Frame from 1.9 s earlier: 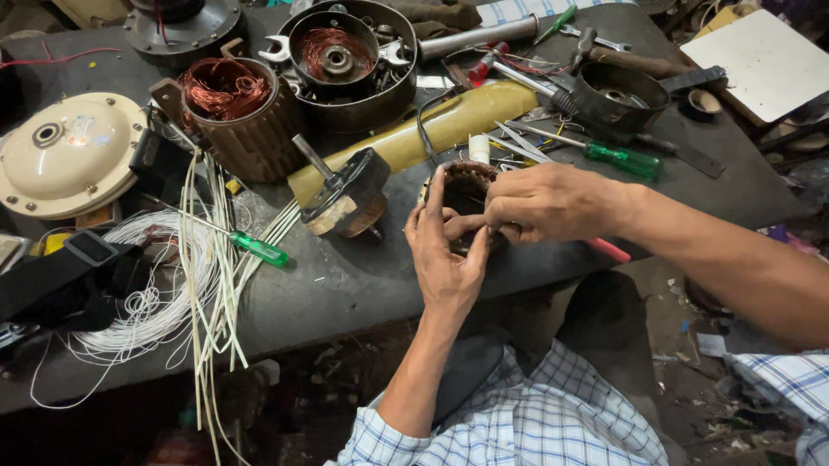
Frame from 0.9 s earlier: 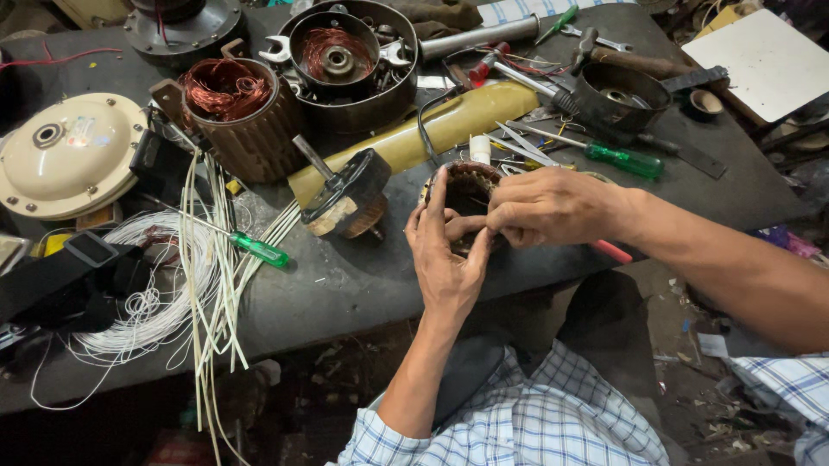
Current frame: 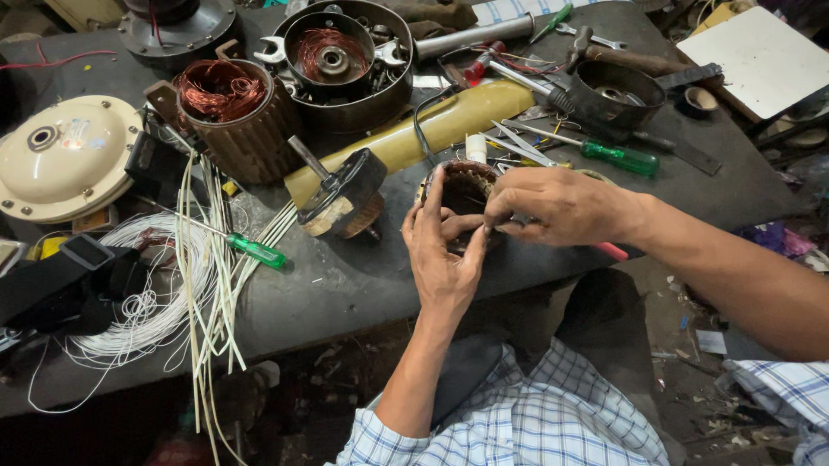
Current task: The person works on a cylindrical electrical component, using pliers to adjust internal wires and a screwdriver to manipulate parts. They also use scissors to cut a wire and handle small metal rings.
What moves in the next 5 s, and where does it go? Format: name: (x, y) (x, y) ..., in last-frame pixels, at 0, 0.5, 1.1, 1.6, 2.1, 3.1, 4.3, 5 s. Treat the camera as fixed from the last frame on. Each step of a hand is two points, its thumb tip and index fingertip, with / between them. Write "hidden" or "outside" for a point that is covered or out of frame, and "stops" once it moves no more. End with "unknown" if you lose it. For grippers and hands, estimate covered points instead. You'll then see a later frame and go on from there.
right hand: (506, 235)/(497, 214) (504, 233)/(496, 223) (506, 226)/(510, 208) (504, 231)/(507, 205) (503, 228)/(504, 197) (518, 208)/(512, 181) (487, 226)/(500, 210) (492, 241)/(498, 221)

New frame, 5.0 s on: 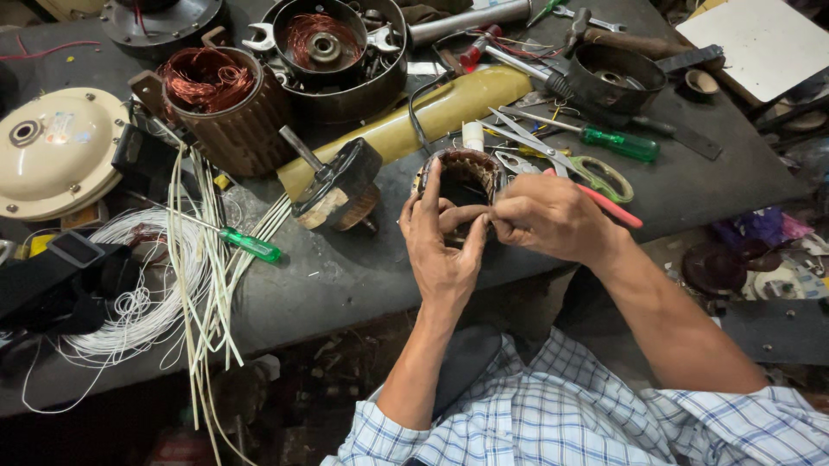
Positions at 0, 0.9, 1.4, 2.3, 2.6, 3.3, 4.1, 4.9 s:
right hand: (495, 233)/(501, 212) (502, 215)/(505, 201) (499, 212)/(504, 200) (498, 213)/(508, 201) (501, 212)/(506, 199) (513, 201)/(506, 190) (499, 207)/(498, 200) (506, 215)/(510, 201)

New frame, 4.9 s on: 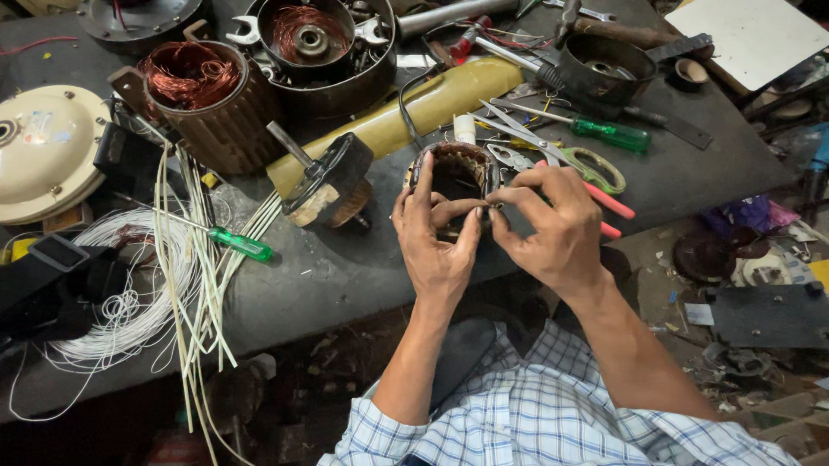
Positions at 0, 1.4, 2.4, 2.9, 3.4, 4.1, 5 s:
right hand: (498, 209)/(500, 195) (489, 214)/(491, 191) (488, 214)/(494, 200) (486, 217)/(485, 201) (489, 230)/(486, 207) (488, 220)/(490, 203) (497, 218)/(510, 201)

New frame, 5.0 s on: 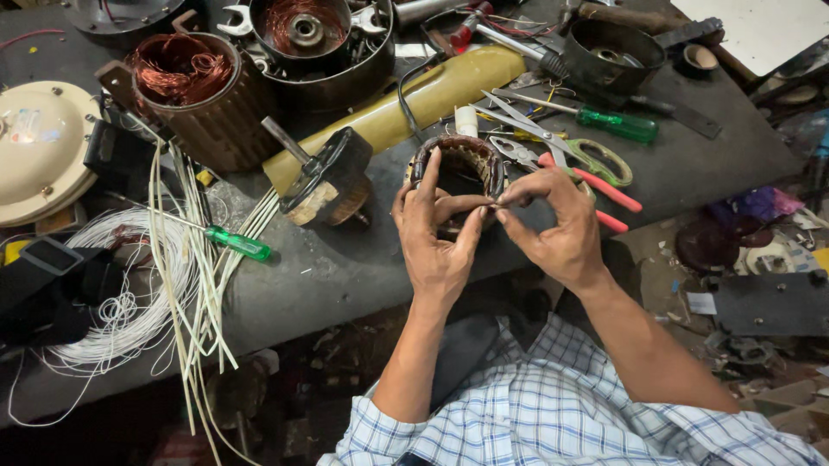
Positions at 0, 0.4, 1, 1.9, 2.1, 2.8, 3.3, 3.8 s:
right hand: (498, 213)/(512, 195) (490, 210)/(508, 181) (483, 209)/(510, 180) (486, 206)/(504, 192) (493, 213)/(516, 182) (489, 209)/(510, 173) (521, 188)/(528, 155) (494, 198)/(505, 188)

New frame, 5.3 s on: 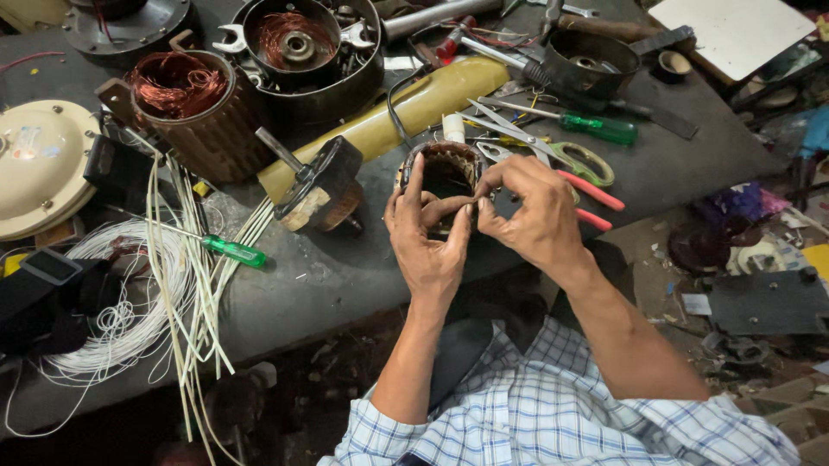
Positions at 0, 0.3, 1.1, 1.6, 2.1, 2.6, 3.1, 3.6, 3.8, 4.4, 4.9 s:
right hand: (481, 203)/(489, 189) (480, 204)/(490, 195) (514, 181)/(503, 176) (481, 211)/(473, 191) (483, 207)/(488, 194) (476, 211)/(489, 197) (488, 209)/(494, 199) (491, 205)/(503, 198) (490, 206)/(504, 196) (480, 213)/(473, 196) (479, 217)/(485, 203)

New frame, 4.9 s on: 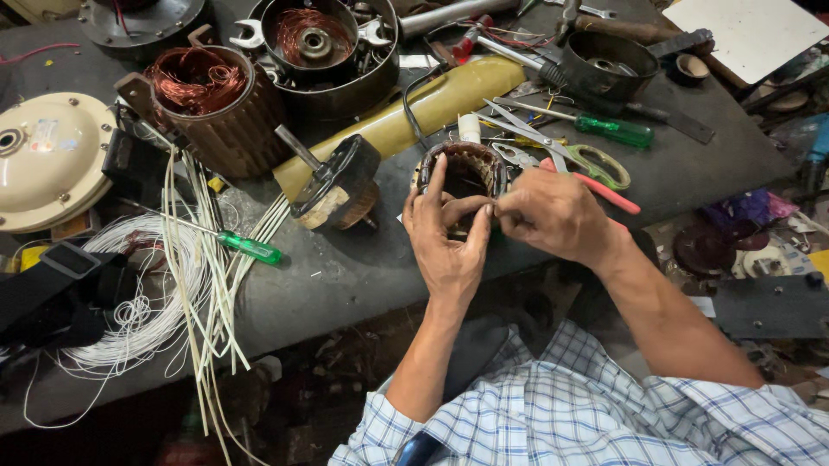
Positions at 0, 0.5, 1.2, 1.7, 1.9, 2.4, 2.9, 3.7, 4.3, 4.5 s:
right hand: (496, 219)/(504, 205) (496, 218)/(499, 202) (510, 214)/(515, 196) (500, 213)/(508, 197) (501, 214)/(504, 194) (499, 215)/(503, 178) (502, 212)/(508, 195) (506, 209)/(516, 196) (518, 189)/(528, 182) (540, 182)/(544, 174)

